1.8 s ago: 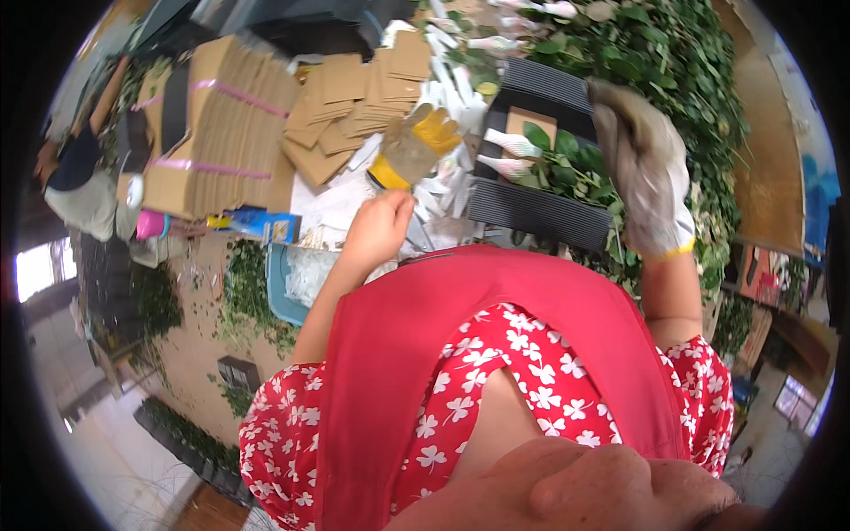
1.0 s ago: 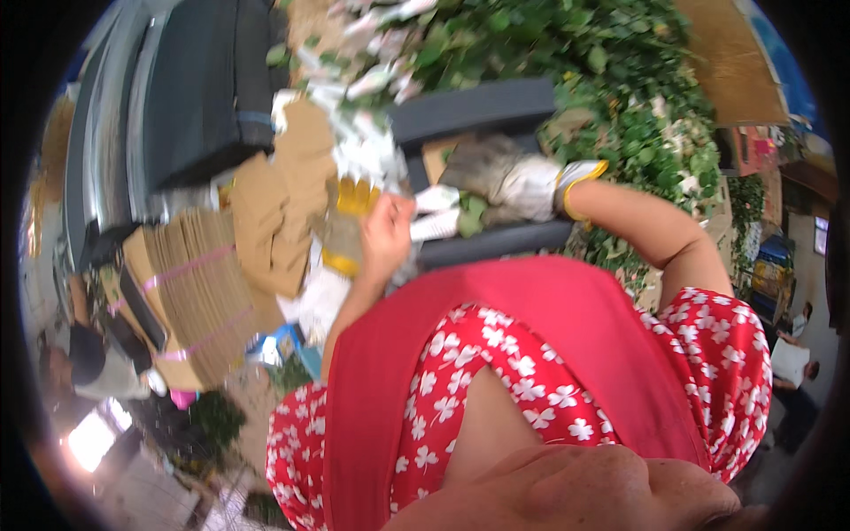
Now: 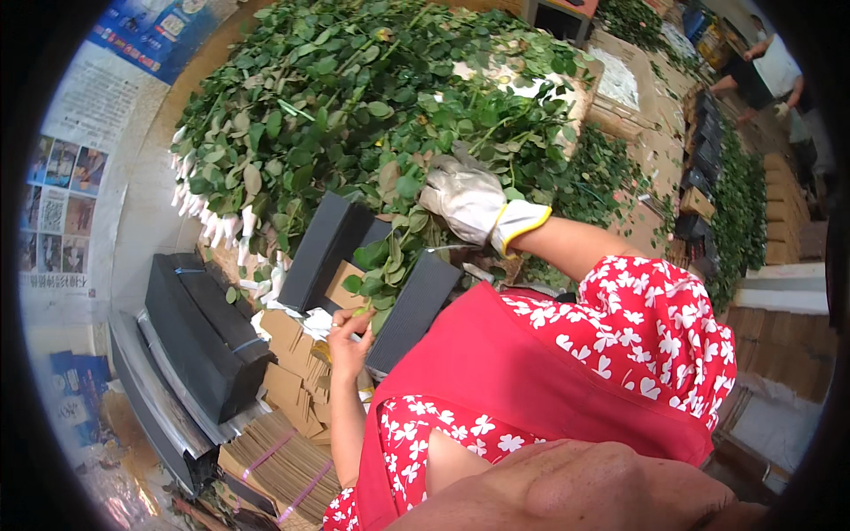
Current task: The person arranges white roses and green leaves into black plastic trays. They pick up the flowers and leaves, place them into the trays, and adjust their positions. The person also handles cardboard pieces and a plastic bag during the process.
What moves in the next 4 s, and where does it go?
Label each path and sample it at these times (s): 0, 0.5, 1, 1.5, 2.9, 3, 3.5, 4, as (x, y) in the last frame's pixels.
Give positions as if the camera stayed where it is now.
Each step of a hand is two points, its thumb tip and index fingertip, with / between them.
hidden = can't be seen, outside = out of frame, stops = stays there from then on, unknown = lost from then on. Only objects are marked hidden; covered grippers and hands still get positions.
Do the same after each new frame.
pair of pink roses: (390, 265) (404, 270) (412, 276) (409, 269) (403, 280) (405, 275) (413, 275) (413, 270)
green stem piece: (297, 112) (297, 112) (274, 72) hidden hidden hidden hidden hidden
left hand: (370, 330)/(367, 313) (386, 339)/(372, 315) (392, 342)/(371, 317) (384, 329)/(366, 305) (391, 341)/(373, 314) stops
right hand: (441, 211)/(430, 201) (393, 135)/(383, 114) (336, 52)/(326, 57) (711, 234)/(711, 233) (341, 125)/(312, 124) (337, 144)/(313, 131) (298, 120)/(285, 119) (301, 140)/(300, 132)

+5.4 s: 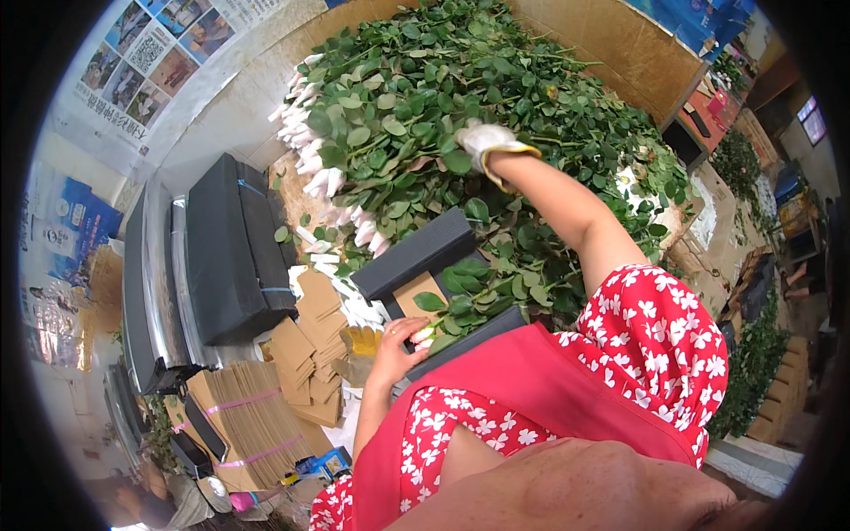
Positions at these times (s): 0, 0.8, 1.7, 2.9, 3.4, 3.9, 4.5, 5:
right hand: (472, 149)/(468, 140) (482, 176)/(465, 156) (488, 203)/(476, 189) (438, 115)/(419, 92) (442, 145)/(439, 137) (458, 162)/(456, 155) (439, 127)/(435, 122) (441, 128)/(439, 113)

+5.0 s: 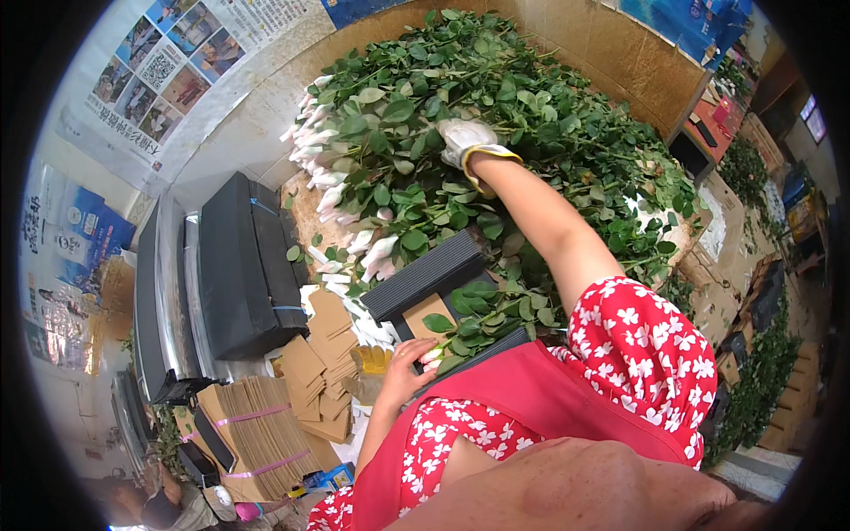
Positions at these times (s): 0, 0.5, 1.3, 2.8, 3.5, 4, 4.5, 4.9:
pair of pink roses: (486, 321) (491, 323) (489, 323) (490, 323) (452, 333) stops
pair of leafy pink roses: (428, 219) (438, 219) (413, 209) (338, 196) (451, 283) (437, 298) (421, 314) (457, 275)
white net bud sleeves: hidden hidden (343, 247) (279, 266) (392, 310) (377, 332) (351, 349) (351, 403)
left hand: (434, 373)/(435, 343) (436, 372)/(437, 341) (432, 372)/(433, 343) (437, 371)/(434, 339) (364, 307)/(389, 304) (358, 328)/(368, 318) (324, 350)/(331, 346) (332, 390)/(323, 380)
right hand: (453, 148)/(451, 133) (501, 208)/(493, 195) (479, 190)/(466, 174) (408, 152)/(385, 141) (509, 252)/(482, 241) (492, 275)/(480, 266) (481, 275)/(460, 267) (548, 237)/(504, 220)

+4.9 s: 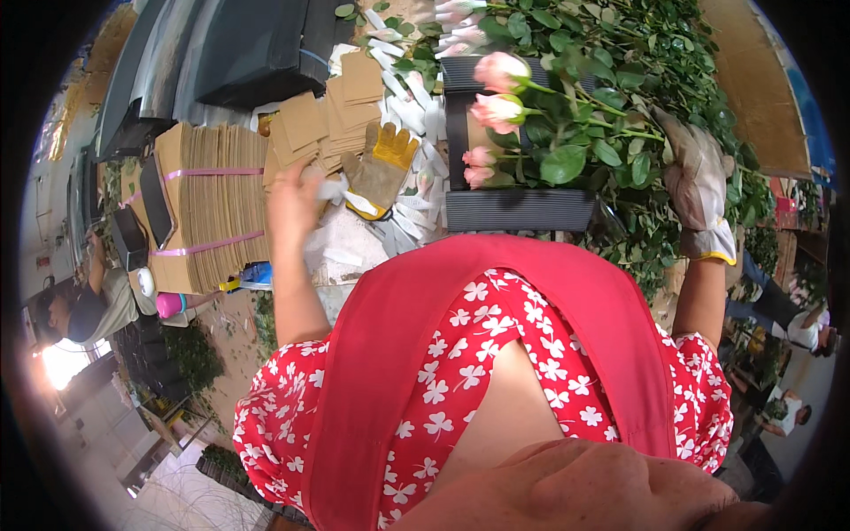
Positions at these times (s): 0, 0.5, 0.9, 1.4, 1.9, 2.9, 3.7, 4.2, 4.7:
pair of pink roses: (525, 169) (504, 182) (504, 182) (508, 180) (513, 180) (549, 184) (540, 165) (542, 189) (546, 190)
pair of leafy pink roses: (578, 117) (529, 128) (518, 133) (501, 137) (504, 144) (550, 157) (534, 143) (546, 160) (547, 166)
white net bud sleeves: (340, 195) (385, 180) stops
left hand: (324, 170)/(316, 154) (486, 197)/(497, 158) (484, 191)/(496, 162) (482, 175)/(493, 147) (486, 172)/(494, 148) (483, 171)/(491, 140) (471, 157)/(479, 123) (480, 184)/(484, 142) (475, 194)/(484, 158)
right hand: (678, 160)/(656, 110) (539, 152)/(538, 142) (520, 140)/(523, 134) (503, 135)/(504, 127) (507, 135)/(510, 129) unknown

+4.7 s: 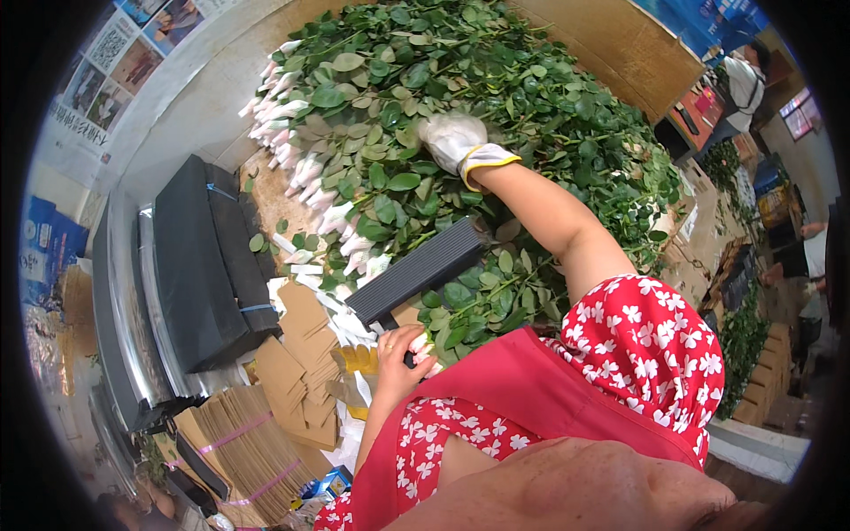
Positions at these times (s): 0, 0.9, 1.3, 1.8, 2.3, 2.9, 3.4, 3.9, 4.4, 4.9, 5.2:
pair of pink roses: (478, 325) (494, 330) (492, 331) (489, 330) (490, 338) (487, 336) (484, 332) (489, 336) (487, 347) (490, 335) (499, 329)
leafy rose with netted bud: (365, 139) (390, 141) (426, 187) (422, 183) hidden hidden hidden hidden hidden hidden hidden
leafy rose with netted bud: hidden hidden hidden (392, 128) (399, 64) (433, 198) (434, 201) hidden hidden hidden hidden
single leafy pink rose: hidden hidden hidden hidden hidden hidden hidden (507, 81) (495, 89) (411, 106) (535, 104)
white net bud sleeve: hidden hidden hidden hidden hidden hidden hidden (461, 101) (387, 119) (449, 114) (471, 114)
left hand: (432, 357)/(421, 329) (426, 346)/(414, 319) (430, 347)/(417, 319) (429, 348)/(418, 319) (432, 347)/(421, 319) (432, 350)/(419, 322) (431, 350)/(420, 322) (431, 349)/(421, 320) (428, 342)/(417, 315) (416, 346)/(407, 316) (421, 350)/(412, 320)
right hand: (440, 139)/(433, 132) (441, 114)/(434, 110) (475, 171)/(471, 163) (453, 148)/(451, 142) (443, 45)/(440, 33) (478, 181)/(470, 171) (453, 110)/(447, 96) (535, 54)/(529, 47) (579, 74)/(565, 55) (467, 133)/(460, 130) (569, 94)/(571, 98)

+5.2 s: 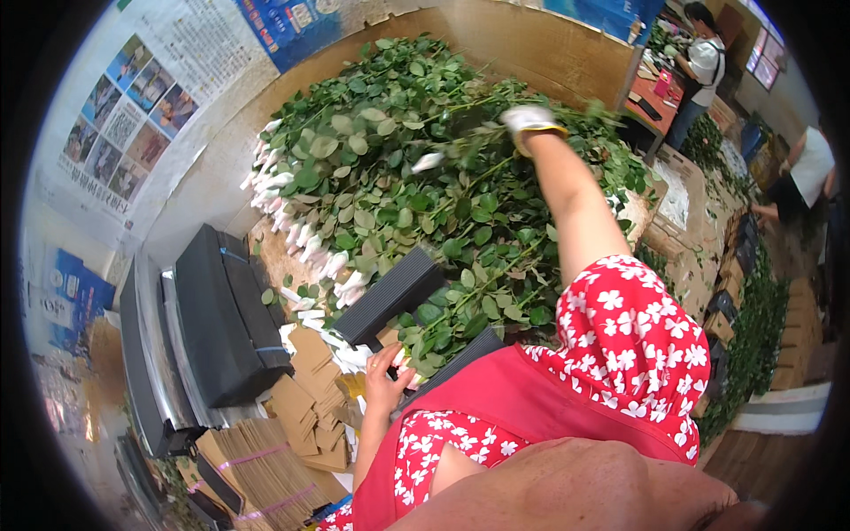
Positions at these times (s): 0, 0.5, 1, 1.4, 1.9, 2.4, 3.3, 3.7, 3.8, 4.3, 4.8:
pair of pink roses: (458, 335) (454, 339) (428, 360) (407, 380) (407, 380) (407, 380) (441, 334) (438, 332) (438, 332) (442, 339) (444, 337)
single leafy pink rose: (481, 139) (436, 206) (414, 317) (418, 327) (401, 321) (402, 328) (438, 320) stops
bunch of netted roses: hidden hidden hidden hidden hidden hidden (346, 144) (351, 137) (348, 129) (344, 129) (401, 223)
white net bud sleeve: (428, 162) (345, 266) (394, 339) (408, 342) (417, 349) (399, 351) hidden hidden hidden hidden hidden
left hand: (412, 373)/(399, 346) (410, 367)/(397, 342) (405, 362)/(390, 341) (414, 352)/(406, 335) (411, 356)/(411, 339) (408, 351)/(407, 337) (413, 365)/(399, 340) stops
right hand: (507, 121)/(512, 124) (520, 159)/(508, 153) (423, 334)/(416, 326) (423, 331)/(414, 327) (416, 324)/(409, 319) (412, 350)/(402, 332) (422, 136)/(401, 111) (409, 70)/(407, 65) (407, 41)/(408, 33) (432, 80)/(418, 75) (455, 160)/(460, 162)

